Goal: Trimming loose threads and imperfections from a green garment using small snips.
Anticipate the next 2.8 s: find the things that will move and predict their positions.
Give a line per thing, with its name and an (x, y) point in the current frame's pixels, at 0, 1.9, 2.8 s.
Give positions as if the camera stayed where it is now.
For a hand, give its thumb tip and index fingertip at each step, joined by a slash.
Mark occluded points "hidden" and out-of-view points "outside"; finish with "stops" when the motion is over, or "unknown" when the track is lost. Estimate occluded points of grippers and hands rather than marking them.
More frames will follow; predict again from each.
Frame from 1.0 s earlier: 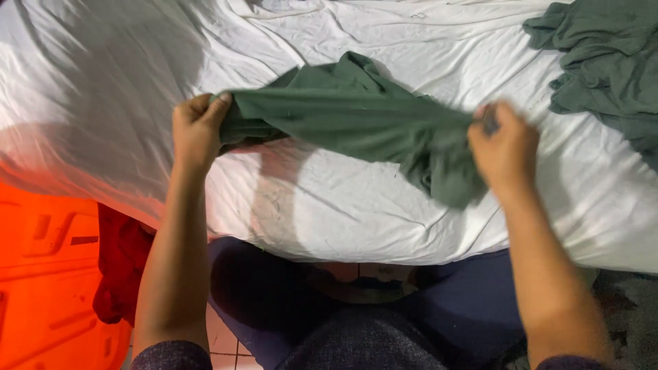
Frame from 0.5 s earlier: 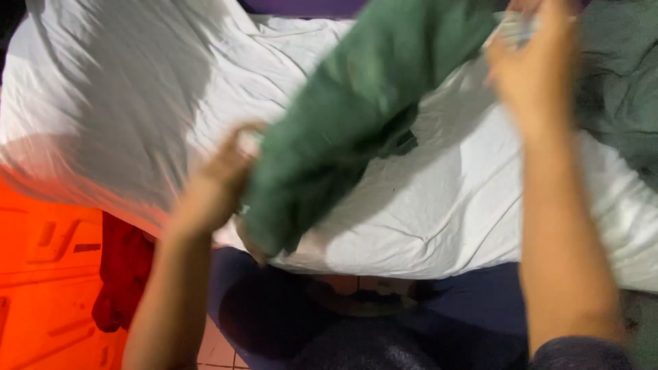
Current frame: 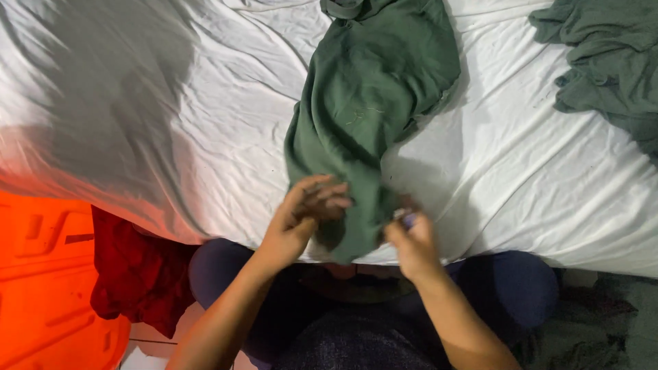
green shirt: (365, 103) (417, 82) (365, 130)
small purple-handled snips: (406, 218) (638, 95) (470, 231)
left hand: (312, 223)/(329, 173) (203, 107)/(202, 72) (206, 155)/(209, 163)
right hand: (381, 220)/(389, 212) (589, 61)/(645, 46) (456, 241)/(452, 217)

